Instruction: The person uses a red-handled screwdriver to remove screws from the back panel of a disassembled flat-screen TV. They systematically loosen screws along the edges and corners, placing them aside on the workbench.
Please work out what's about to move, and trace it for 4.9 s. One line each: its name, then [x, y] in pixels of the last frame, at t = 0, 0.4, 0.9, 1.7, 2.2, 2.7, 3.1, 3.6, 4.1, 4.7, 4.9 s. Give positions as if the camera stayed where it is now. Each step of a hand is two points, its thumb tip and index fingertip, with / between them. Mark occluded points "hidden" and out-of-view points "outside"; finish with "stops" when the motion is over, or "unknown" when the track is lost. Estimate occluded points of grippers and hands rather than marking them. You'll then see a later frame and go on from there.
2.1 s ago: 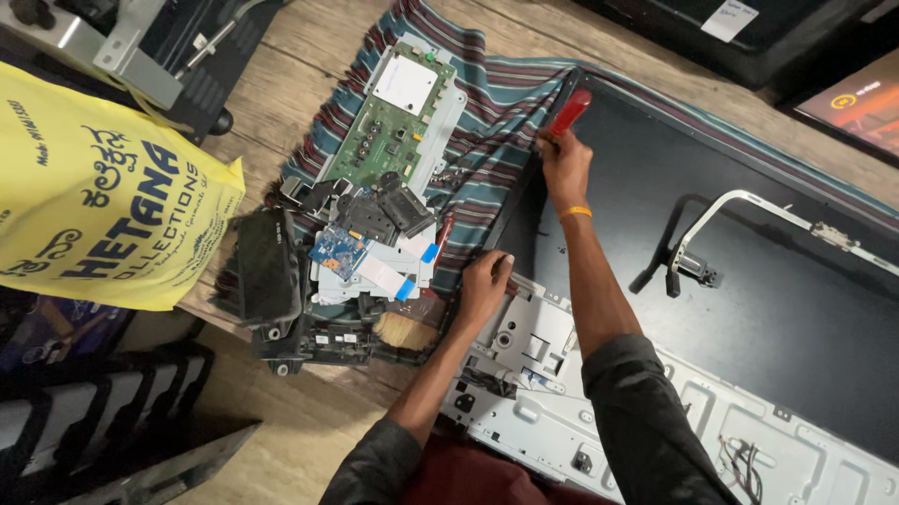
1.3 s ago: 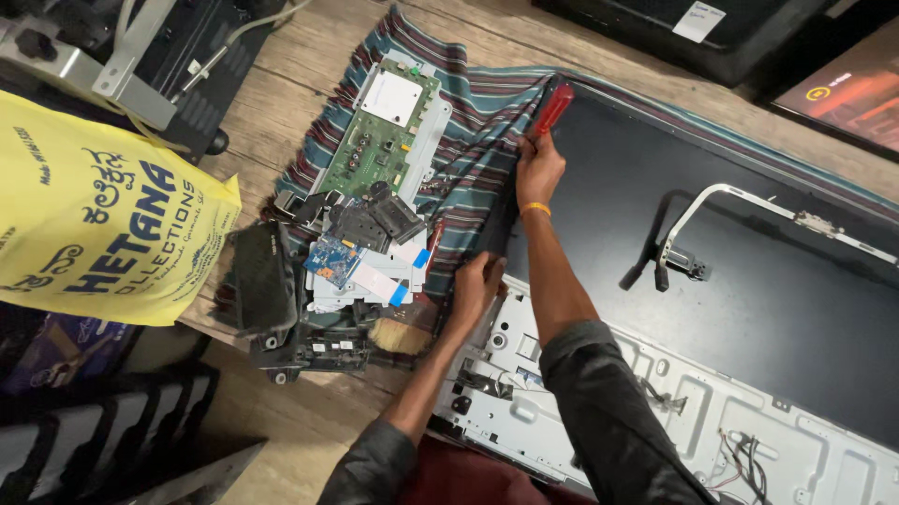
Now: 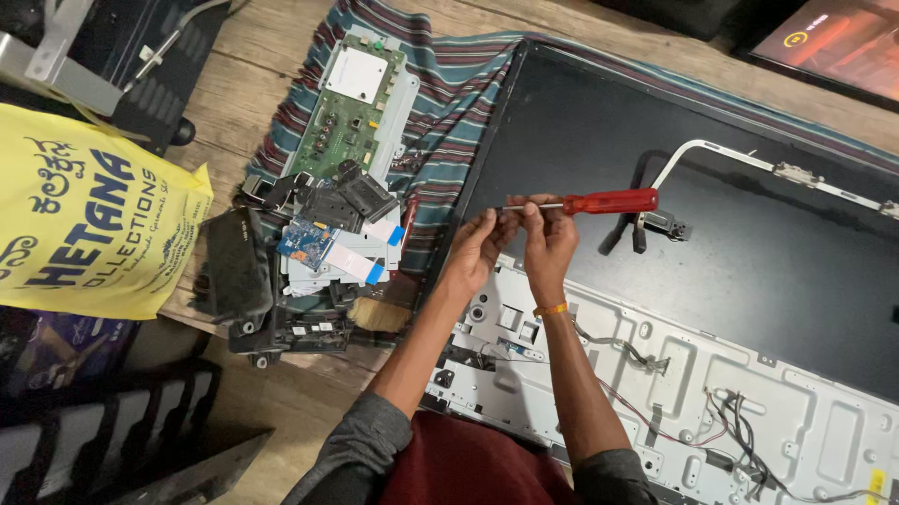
red-handled screwdriver: [583, 203] [583, 199] [596, 205] [581, 25] [565, 26] [552, 25] [571, 16] [561, 29] outside [573, 9] [574, 8]
left hand: [491, 212]/[496, 215] [491, 214]/[493, 215] [504, 205]/[505, 210] [536, 194]/[518, 161] stops
right hand: [531, 205]/[528, 201] [532, 202]/[530, 200] [542, 202]/[540, 197] [550, 46]/[551, 49] [539, 51]/[546, 38] [532, 56]/[541, 52] [542, 48]/[555, 44] [537, 50]/[566, 2] outside [564, 19]/outside [564, 16]/outside

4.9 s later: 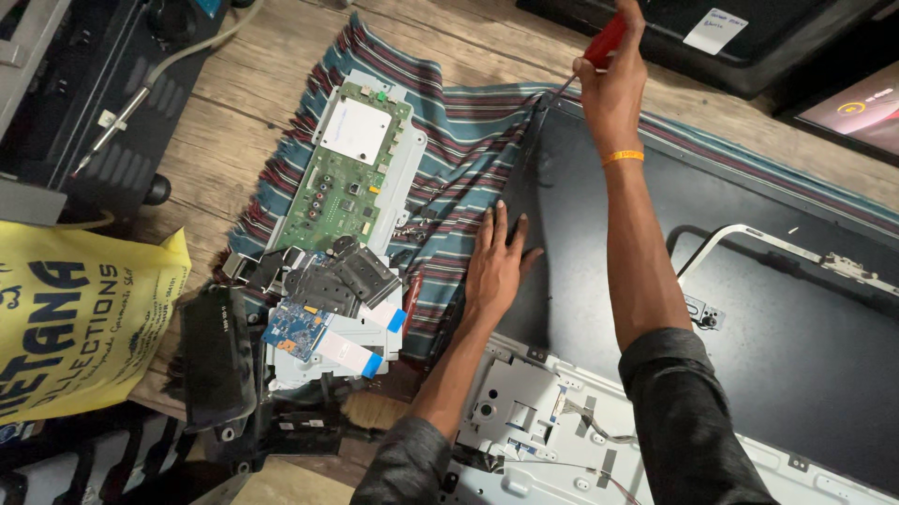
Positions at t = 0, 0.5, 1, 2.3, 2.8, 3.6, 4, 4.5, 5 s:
red-handled screwdriver: [596, 55] [563, 70] [566, 60] [650, 234] [654, 396] [631, 465] [650, 429] [713, 179] [638, 65]
small black screw: hidden hidden hidden hidden hidden [525, 347] [543, 337] [635, 178] [594, 94]
left hand: [539, 248]/[523, 216] [540, 251]/[523, 217] [538, 250]/[522, 216] [531, 293]/[528, 278] [518, 289]/[518, 286] [518, 347]/[520, 349] [539, 329]/[537, 337] [532, 236]/[515, 213] [535, 241]/[519, 218]
right hand: [582, 59]/[621, 1] [561, 53]/[559, 19] [548, 57]/[555, 8] [673, 231]/[714, 225] [677, 398]/[712, 396] [646, 474]/[697, 470] [654, 441]/[718, 425] [704, 169]/[778, 149] [628, 61]/[668, 19]

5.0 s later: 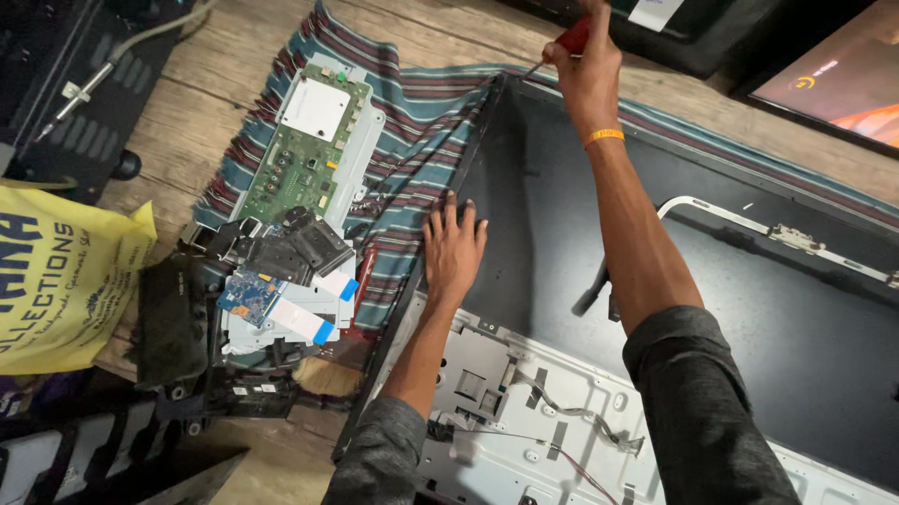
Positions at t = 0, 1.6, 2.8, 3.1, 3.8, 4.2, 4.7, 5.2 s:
red-handled screwdriver: [563, 46] [529, 27] [648, 290] [645, 329] [663, 361] [670, 369] [689, 368] [702, 370]
small black screw: hidden hidden hidden hidden [520, 291] [551, 301] [569, 307] [586, 312]
left hand: [484, 224]/[468, 202] [485, 222]/[470, 201] [500, 283]/[492, 264] [500, 275]/[496, 270] [516, 288]/[519, 290] [543, 298]/[548, 302] [562, 302]/[567, 306] [581, 306]/[584, 311]
right hand: [555, 43]/outside [528, 17]/outside [660, 285]/[715, 264] [658, 330]/[709, 312] [679, 369]/[730, 353] [693, 377]/[748, 357] [710, 373]/[765, 358] [726, 377]/[776, 364]

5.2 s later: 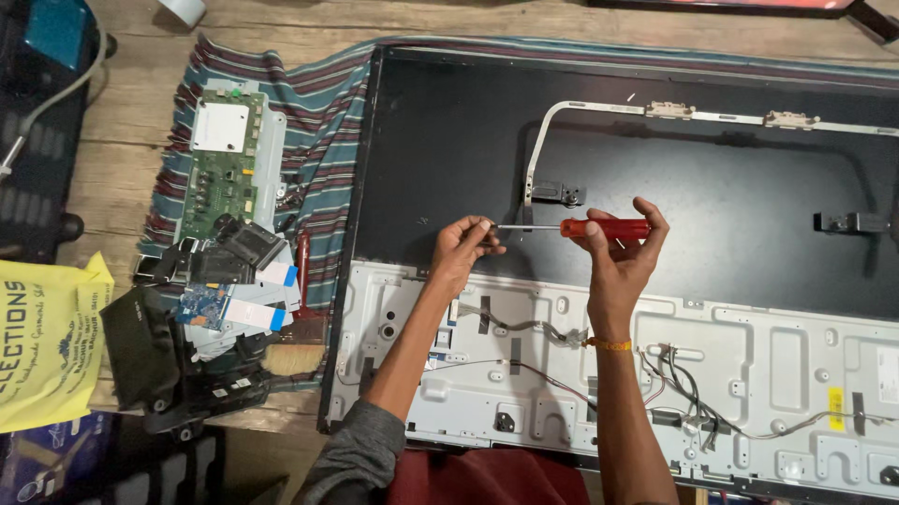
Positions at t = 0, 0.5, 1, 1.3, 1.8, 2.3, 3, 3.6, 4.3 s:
red-handled screwdriver: [577, 227] [589, 229] [566, 189] [569, 36] [552, 7] [538, 4] [533, 1] [555, 27] [575, 271]
small black screw: [494, 226] [506, 226] [497, 204] [526, 64] [516, 57] [518, 57] [515, 58] hidden hidden
left hand: [487, 221]/[493, 226] [500, 221]/[504, 227] [487, 195]/[497, 212] [514, 195]/[503, 171] [518, 192]/[505, 169] [516, 192]/[503, 168] [515, 192]/[502, 170] [487, 190]/[481, 178] [417, 219]/[413, 220]
right hand: [593, 223]/[635, 200] [604, 228]/[650, 204] [571, 182]/[617, 151] [563, 32]/outside [551, 1]/outside outside outside [557, 12]/outside [595, 266]/[622, 256]

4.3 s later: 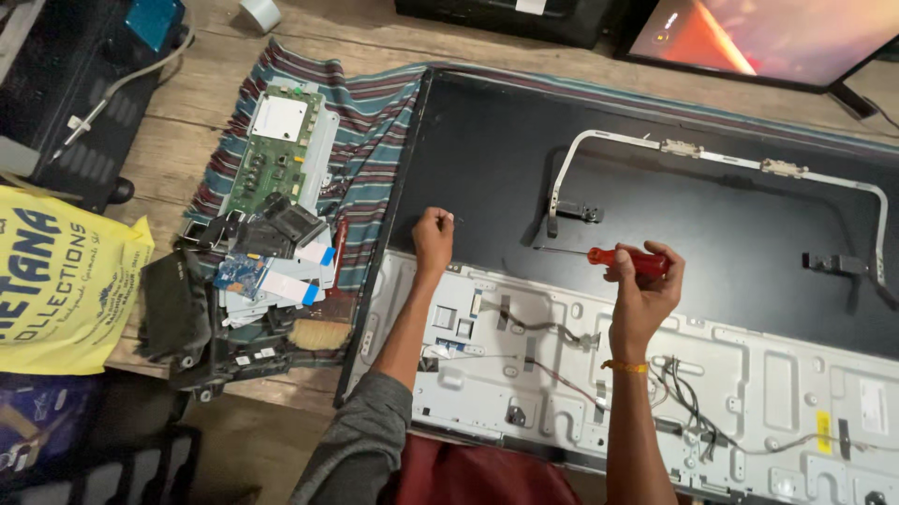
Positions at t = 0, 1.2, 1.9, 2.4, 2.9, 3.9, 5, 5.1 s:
red-handled screwdriver: [604, 257] [681, 291] [749, 274] [810, 176] [757, 86] [769, 171] [775, 186] [781, 174]
small black screw: hidden [569, 250] [631, 255] [671, 183] [710, 112] [662, 187] [659, 194] [701, 164]
left hand: [451, 215]/[447, 216] [554, 253]/[563, 259] [624, 246]/[626, 257] [622, 237]/[629, 240] [637, 253]/[647, 258] [655, 190]/[653, 185] [650, 186]/[653, 195] [634, 188]/[656, 194]
right hand: [623, 251]/[647, 245] [716, 296]/[756, 285] [762, 281]/[796, 266] [815, 180]/[879, 168] [756, 85]/[786, 58] [785, 166]/[822, 148] [770, 189]/[839, 164] [772, 176]/[855, 149]

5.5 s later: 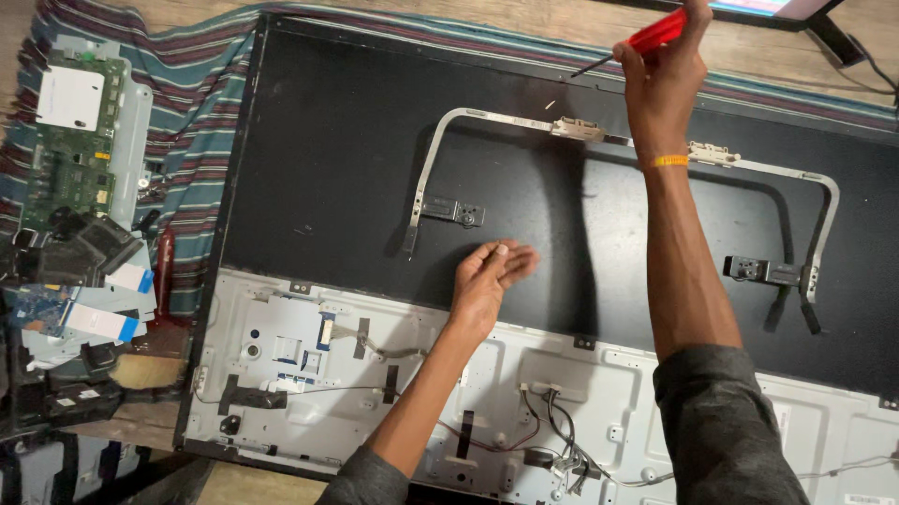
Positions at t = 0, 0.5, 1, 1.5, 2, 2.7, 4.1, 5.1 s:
red-handled screwdriver: [635, 43] [613, 21] [588, 14] [604, 14] [600, 12] [661, 82] [777, 161] [779, 42]
left hand: [503, 246]/[515, 245] [502, 246]/[516, 249] [507, 252]/[519, 255] [505, 255]/[516, 247] [515, 259]/[520, 264] [492, 248]/[500, 243] [551, 252]/[548, 244] [549, 273]/[547, 265]
right hand: [623, 47]/outside [609, 20]/outside outside [606, 8]/outside outside [672, 70]/[757, 38] [764, 143]/[891, 141] [788, 18]/[831, 6]

